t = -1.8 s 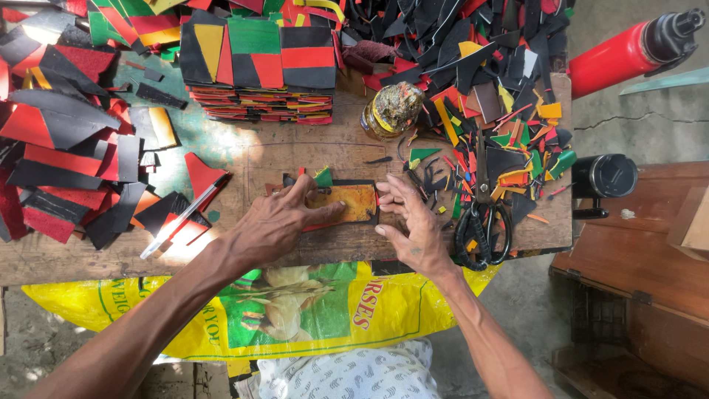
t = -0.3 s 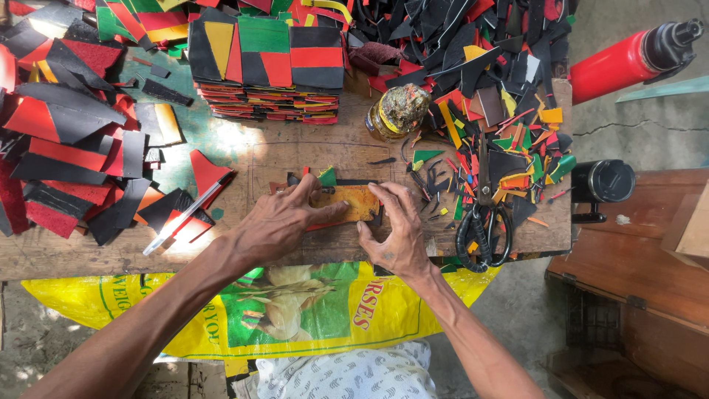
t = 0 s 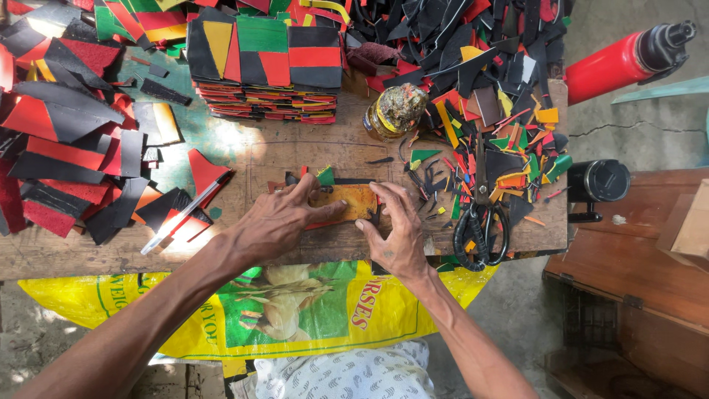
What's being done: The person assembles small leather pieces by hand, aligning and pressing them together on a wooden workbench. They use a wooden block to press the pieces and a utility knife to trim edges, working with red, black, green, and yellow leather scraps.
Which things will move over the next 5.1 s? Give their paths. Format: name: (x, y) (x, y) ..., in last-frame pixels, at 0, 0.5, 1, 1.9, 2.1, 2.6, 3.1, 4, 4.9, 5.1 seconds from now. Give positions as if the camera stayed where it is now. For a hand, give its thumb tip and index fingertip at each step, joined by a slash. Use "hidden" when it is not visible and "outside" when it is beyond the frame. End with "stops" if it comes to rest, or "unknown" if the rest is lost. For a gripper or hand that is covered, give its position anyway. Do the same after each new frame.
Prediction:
yellow-brown rectangular template block: (338, 203) (327, 208) stops
left hand: (293, 227)/(344, 206) (292, 232)/(289, 215) (276, 222)/(285, 209) (277, 222)/(284, 204) stops
right hand: (361, 224)/(374, 184) (360, 226)/(364, 205) (373, 214)/(361, 202) (381, 212)/(363, 203) (380, 213)/(364, 203) (378, 215)/(366, 204) (381, 209)/(383, 185) (379, 211)/(369, 196) (375, 219)/(363, 201) (379, 216)/(363, 199)

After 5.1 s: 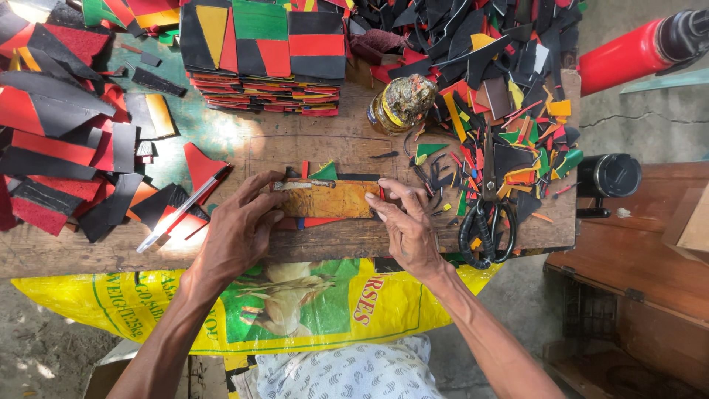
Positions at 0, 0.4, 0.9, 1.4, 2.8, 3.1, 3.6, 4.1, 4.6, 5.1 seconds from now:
yellow-brown rectangular template block: (328, 199) (328, 200) (328, 200) (317, 200) stops
left hand: (277, 216)/(288, 196) (278, 217)/(287, 196) (277, 217)/(286, 198) (272, 230)/(265, 205) (280, 237)/(254, 212) (285, 232)/(276, 220) (274, 235)/(253, 215) (286, 234)/(277, 225) (280, 226)/(273, 215) (283, 226)/(278, 211)
right hand: (383, 213)/(368, 196) (384, 213)/(369, 197) (380, 214)/(367, 197) (354, 220)/(334, 195) (322, 226)/(320, 196) (325, 228)/(311, 195) stops

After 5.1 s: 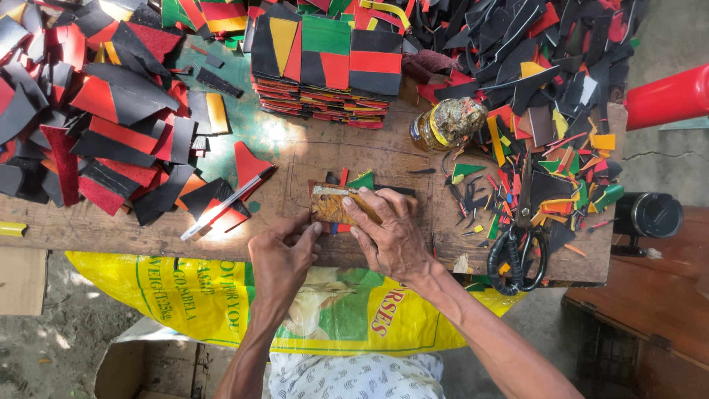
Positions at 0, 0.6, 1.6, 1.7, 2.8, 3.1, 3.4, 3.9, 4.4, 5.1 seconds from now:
left hand: (316, 225)/(311, 211) (314, 230)/(307, 219) (320, 237)/(308, 224) (319, 232)/(310, 223) (295, 208)/(300, 196) (290, 216)/(288, 181) (302, 212)/(308, 186) (310, 217)/(315, 197) (309, 212)/(323, 198) (308, 213)/(322, 201)
right hand: (354, 232)/(346, 200) (353, 230)/(346, 199) (351, 229)/(345, 200) (351, 229)/(344, 199) (352, 228)/(343, 197) (351, 227)/(341, 198) (348, 229)/(338, 199) (398, 227)/(383, 214) (411, 228)/(394, 217) (416, 230)/(396, 217)

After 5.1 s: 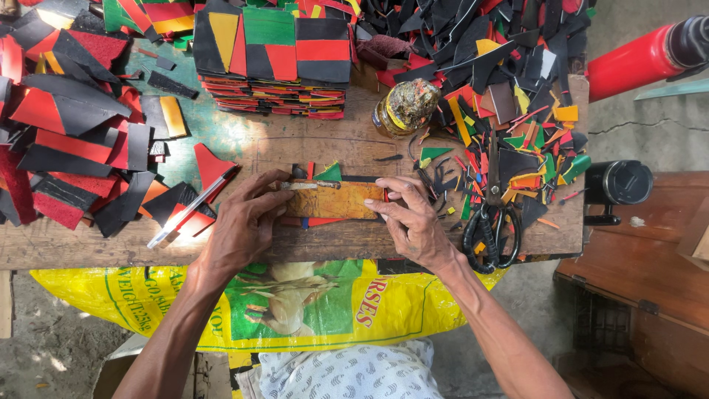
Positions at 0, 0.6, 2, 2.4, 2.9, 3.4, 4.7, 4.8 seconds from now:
yellow-brown rectangular template block: (333, 201) (335, 201) (333, 201) (330, 201) (312, 203) stops
left hand: (278, 209)/(291, 195) (280, 210)/(293, 195) (279, 209)/(293, 195) (276, 211)/(290, 195) (259, 231)/(236, 188) (275, 229)/(256, 183) (278, 217)/(285, 190) (281, 219)/(284, 193)
right hand: (391, 215)/(368, 204) (405, 191)/(369, 199) (371, 224)/(368, 204) (361, 220)/(348, 198) (335, 219)/(307, 196) (327, 219)/(296, 197) (321, 219)/(303, 192) (327, 218)/(314, 196)

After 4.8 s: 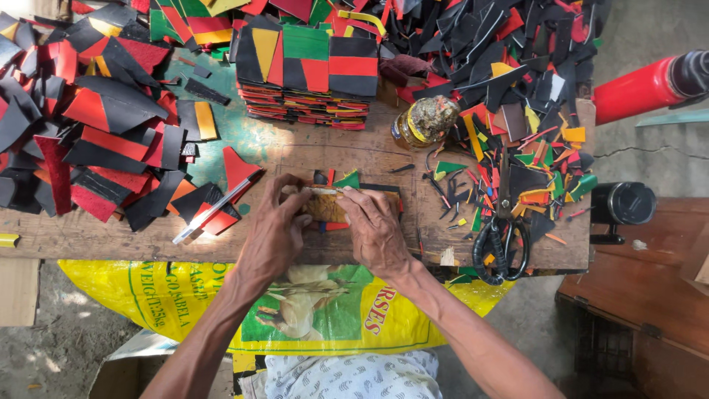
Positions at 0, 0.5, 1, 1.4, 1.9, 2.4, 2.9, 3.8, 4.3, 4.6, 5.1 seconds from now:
clear ballpoint pen: (217, 207) (217, 207) (217, 207) (217, 207) (217, 207) (221, 191) (249, 198) (263, 212) (403, 214) (403, 220) (409, 216)
yellow-brown rectangular template block: (338, 206) (354, 211) (350, 209) (350, 207) (352, 207) (354, 207) (353, 204) (359, 201) (347, 187) stops
left hand: (305, 219)/(310, 194) (307, 221)/(314, 192) (305, 218)/(314, 194) (298, 229)/(284, 176) (298, 234)/(293, 187) (215, 204)/(210, 199) (264, 223)/(253, 200) (313, 216)/(314, 205) (389, 215)/(395, 214) (386, 217)/(395, 215) (391, 213)/(402, 212)
right hand: (349, 219)/(339, 198) (398, 227)/(377, 211) (363, 239)/(351, 206) (355, 242)/(327, 201) (352, 240)/(320, 201) (352, 240)/(322, 198) (348, 241)/(322, 198) (339, 226)/(331, 202) (331, 235)/(326, 211) stops

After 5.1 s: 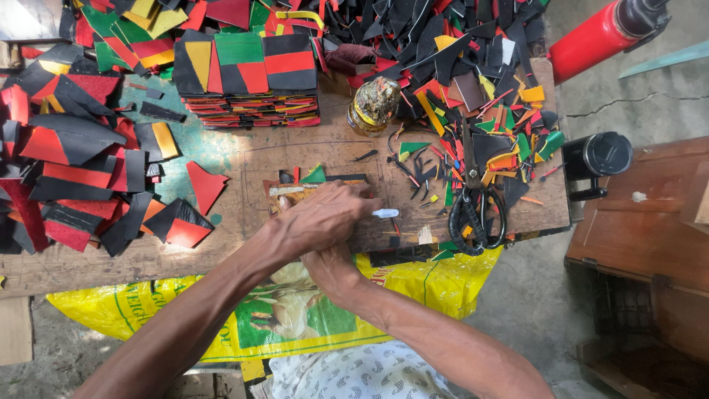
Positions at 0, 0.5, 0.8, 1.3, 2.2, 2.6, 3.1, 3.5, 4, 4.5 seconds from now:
clear ballpoint pen: (377, 213) (375, 205) (374, 203) (374, 202) (373, 178) (369, 160) (371, 164) (358, 170) (321, 165) (347, 167)
yellow-brown rectangular template block: (310, 192) (306, 196) (305, 194) (301, 194) (287, 197) (283, 197) (282, 198) (354, 201) (338, 200) (355, 198)
multicolored patchwork leather piece: (317, 177) (315, 179) (315, 178) (314, 176) (308, 178) (289, 182) (289, 182) (287, 182) (353, 184) (285, 182)
left hand: (352, 212)/(364, 210) (352, 207)/(382, 196) (356, 207)/(375, 201) (355, 208)/(375, 195) (359, 200)/(361, 194) (359, 186)/(365, 175) (358, 181)/(365, 172) (348, 192)/(355, 183) (334, 192)/(336, 176) (350, 185)/(361, 176)

